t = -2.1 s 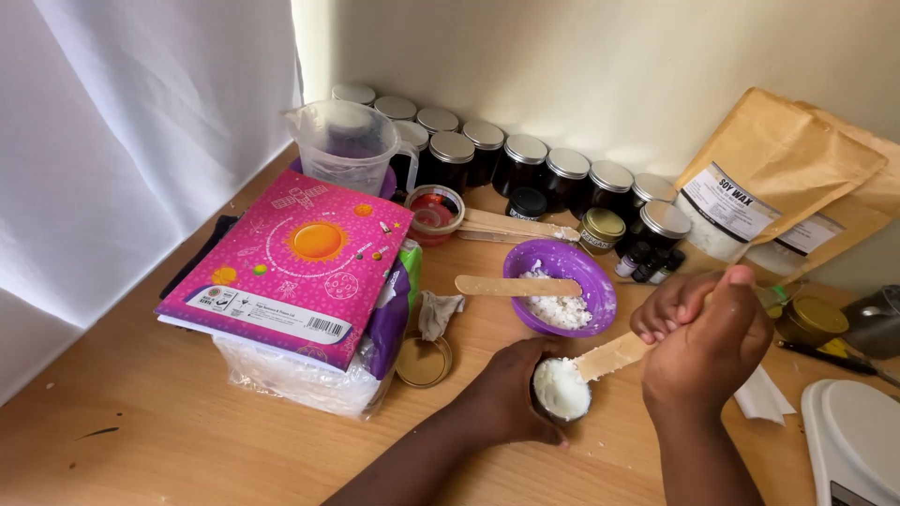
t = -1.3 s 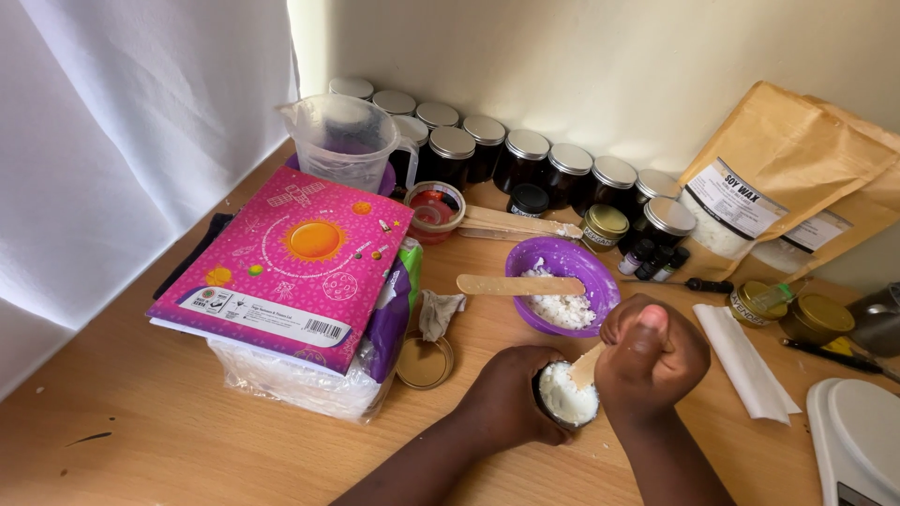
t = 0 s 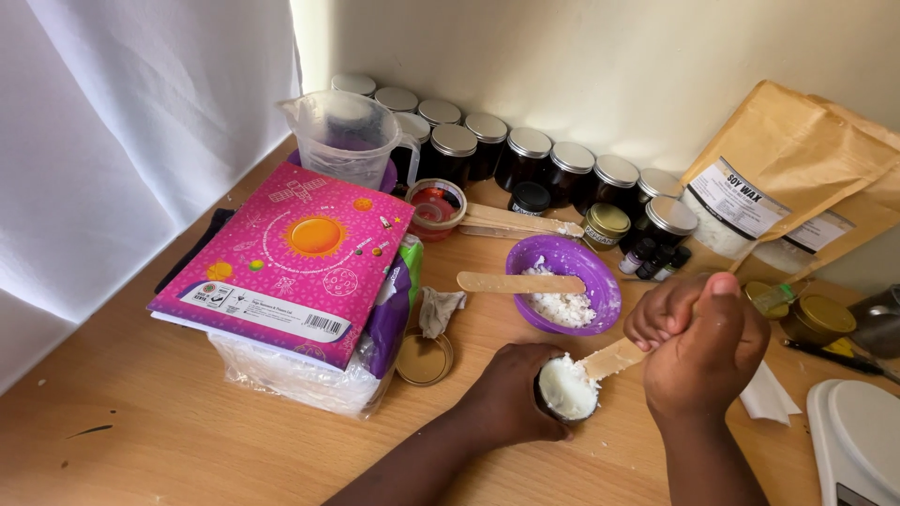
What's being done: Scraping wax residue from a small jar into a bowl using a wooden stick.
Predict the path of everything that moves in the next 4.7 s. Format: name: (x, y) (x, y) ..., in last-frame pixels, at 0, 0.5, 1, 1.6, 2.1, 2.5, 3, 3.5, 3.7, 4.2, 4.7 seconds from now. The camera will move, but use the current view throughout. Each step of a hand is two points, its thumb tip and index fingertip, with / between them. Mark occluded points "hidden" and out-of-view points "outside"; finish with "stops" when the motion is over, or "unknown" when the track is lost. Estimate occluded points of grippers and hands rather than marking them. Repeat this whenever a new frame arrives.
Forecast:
wooden stick with waxy tip: (641, 346) (679, 347) (655, 341) (614, 356) (610, 354) (620, 349) (622, 347) (622, 346) (603, 348) (628, 347) (618, 349)
left hand: (568, 438)/(569, 374) (571, 428)/(576, 367) (569, 429)/(553, 354) (567, 429)/(571, 370) (567, 429)/(574, 370) (565, 435)/(574, 367) (568, 430)/(579, 368) (569, 432)/(575, 372) (566, 432)/(571, 362) (569, 441)/(555, 348) (575, 437)/(572, 359)
right hand: (720, 278)/(679, 333) (804, 263)/(755, 326) (757, 275)/(709, 331) (682, 333)/(647, 370) (678, 336)/(647, 369) (695, 325)/(657, 361) (708, 321)/(663, 355) (711, 318)/(662, 350) (669, 318)/(632, 352) (715, 288)/(676, 342) (695, 307)/(664, 354)

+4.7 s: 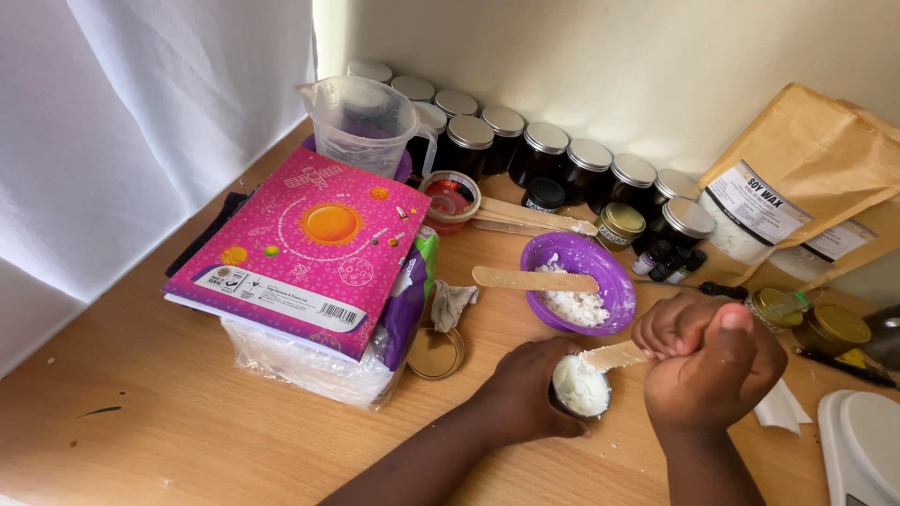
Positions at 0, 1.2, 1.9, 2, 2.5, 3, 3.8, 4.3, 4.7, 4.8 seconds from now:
wooden stick with waxy tip: (641, 350) (653, 348) (609, 359) (610, 357) (611, 349) (632, 335) (646, 337) (651, 339) (650, 344) (647, 348)
left hand: (587, 436)/(585, 358) (583, 433)/(588, 366) (584, 433)/(592, 369) (584, 432)/(591, 367) (581, 432)/(590, 373) (581, 434)/(591, 367) (583, 440)/(592, 369) (569, 430)/(585, 347) (582, 437)/(584, 356) (580, 433)/(585, 381)
right hand: (726, 310)/(689, 356) (763, 301)/(702, 349) (659, 352)/(633, 384) (663, 345)/(634, 377) (665, 324)/(636, 356) (714, 282)/(674, 322) (726, 271)/(701, 307) (737, 264)/(708, 312) (735, 283)/(699, 332) (733, 300)/(688, 346)

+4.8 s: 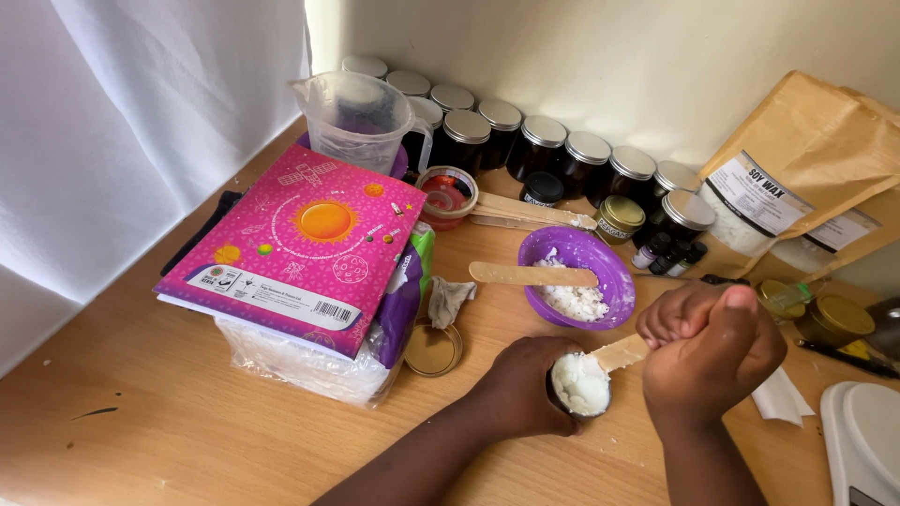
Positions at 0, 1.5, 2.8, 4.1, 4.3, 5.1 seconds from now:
wooden stick with waxy tip: (645, 343) (649, 342) (611, 344) (638, 348) (630, 348) (639, 339)
left hand: (579, 428)/(584, 377) (565, 424)/(572, 344) (577, 438)/(588, 375) (580, 436)/(586, 375) (580, 436)/(585, 378) (574, 443)/(581, 348)
right hand: (732, 293)/(687, 340) (740, 278)/(700, 332) (683, 297)/(645, 336) (734, 308)/(682, 352) (725, 315)/(672, 353) (718, 262)/(694, 312)

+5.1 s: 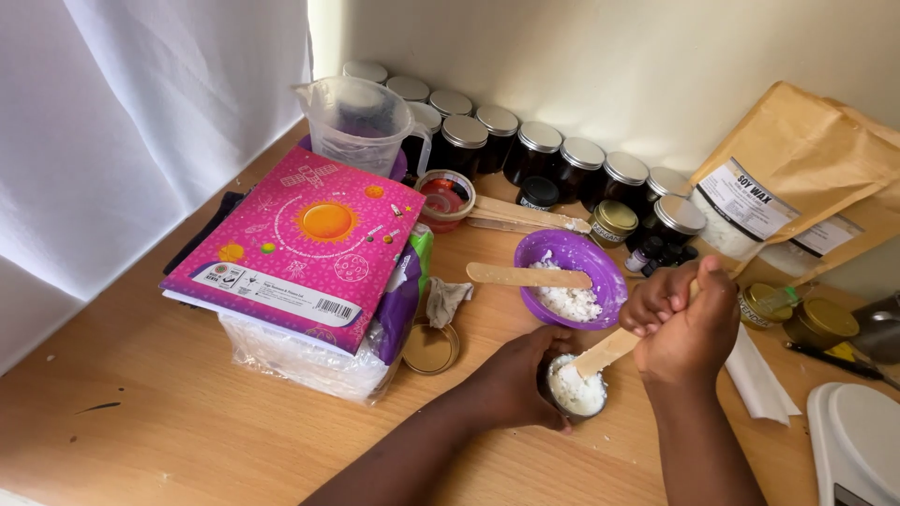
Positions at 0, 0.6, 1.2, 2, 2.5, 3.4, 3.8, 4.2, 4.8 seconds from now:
wooden stick with waxy tip: (630, 335) (616, 349) (594, 352) (632, 334) (631, 343) (598, 338) (620, 338) (645, 340) (606, 346)
left hand: (568, 436)/(575, 346) (576, 431)/(576, 371) (573, 431)/(576, 383) (567, 432)/(587, 355) (572, 436)/(569, 368) (567, 434)/(572, 376) (566, 432)/(578, 352) (576, 436)/(573, 340) (574, 431)/(580, 368)
right hand: (704, 260)/(682, 308) (685, 314)/(645, 356) (629, 334)/(613, 366) (695, 261)/(674, 304) (703, 290)/(665, 340) (660, 301)/(628, 340) (681, 266)/(661, 317) (717, 270)/(685, 327) (664, 319)/(626, 353)

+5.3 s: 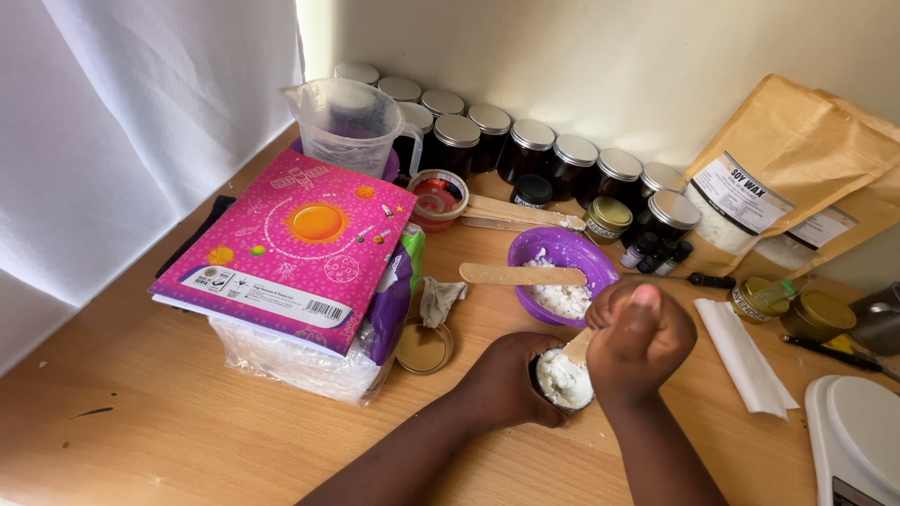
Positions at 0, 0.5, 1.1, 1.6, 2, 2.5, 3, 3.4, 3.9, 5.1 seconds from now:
small dark jar with white wax: (562, 379) (563, 385) (567, 382) (563, 384) (566, 384) (567, 386) (566, 385) (570, 385) (577, 339) hidden
wooden stick with waxy tip: (589, 336) (621, 330) (620, 338) (593, 354) (583, 337) (621, 332) (621, 330) (623, 331) (715, 332) (659, 320)
left hand: (565, 429)/(569, 367) (564, 434)/(571, 368) (571, 432)/(564, 362) (561, 428)/(564, 382) (562, 430)/(566, 383) (562, 428)/(584, 369) (560, 427)/(579, 367) (570, 431)/(581, 374) (575, 372)/(572, 294) (580, 265)/(621, 246)
right hand: (649, 293)/(612, 331) (692, 257)/(671, 298) (684, 274)/(652, 327) (651, 333)/(623, 369) (634, 289)/(604, 334) (686, 254)/(666, 290) (680, 260)/(666, 291) (682, 257)/(667, 294) (807, 306)/(716, 312) (673, 339)/(653, 320)

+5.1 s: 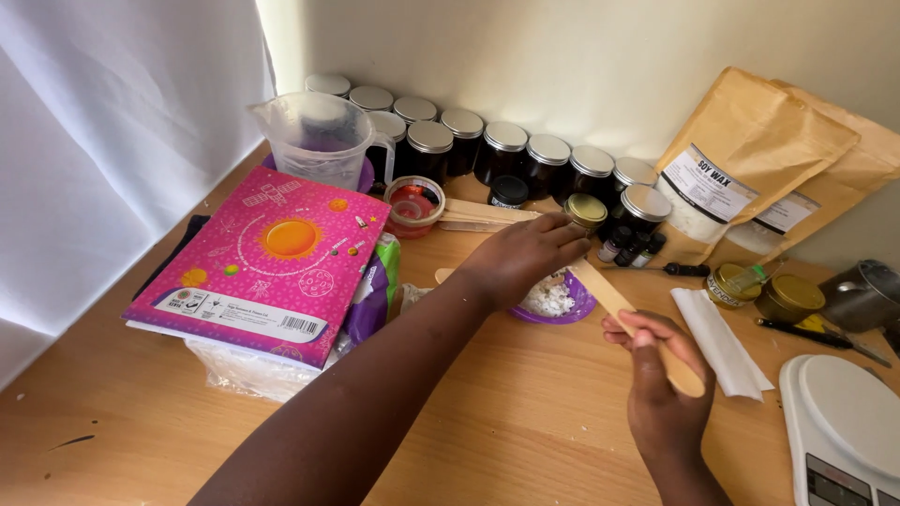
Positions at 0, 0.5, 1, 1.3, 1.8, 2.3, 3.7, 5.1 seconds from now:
wooden stick with waxy tip: (627, 315) (651, 322) (634, 319) (637, 318) (665, 317) (651, 319) (632, 318) (574, 303)
flat wooden stick: (444, 275) (444, 275) (444, 275) (444, 275) (444, 275) (444, 275) (444, 275) (474, 264)
left hand: (553, 264)/(591, 243) (562, 279)/(599, 265) (547, 273)/(592, 253) (543, 266)/(579, 249) (563, 273)/(600, 266) (534, 249)/(582, 225) (472, 271)/(454, 280) (428, 262)/(440, 252)
right hand: (641, 333)/(622, 315) (678, 325)/(647, 317) (652, 317)/(624, 312) (659, 321)/(631, 315) (708, 306)/(660, 307) (703, 307)/(656, 316) (648, 321)/(629, 316) (573, 341)/(565, 319)

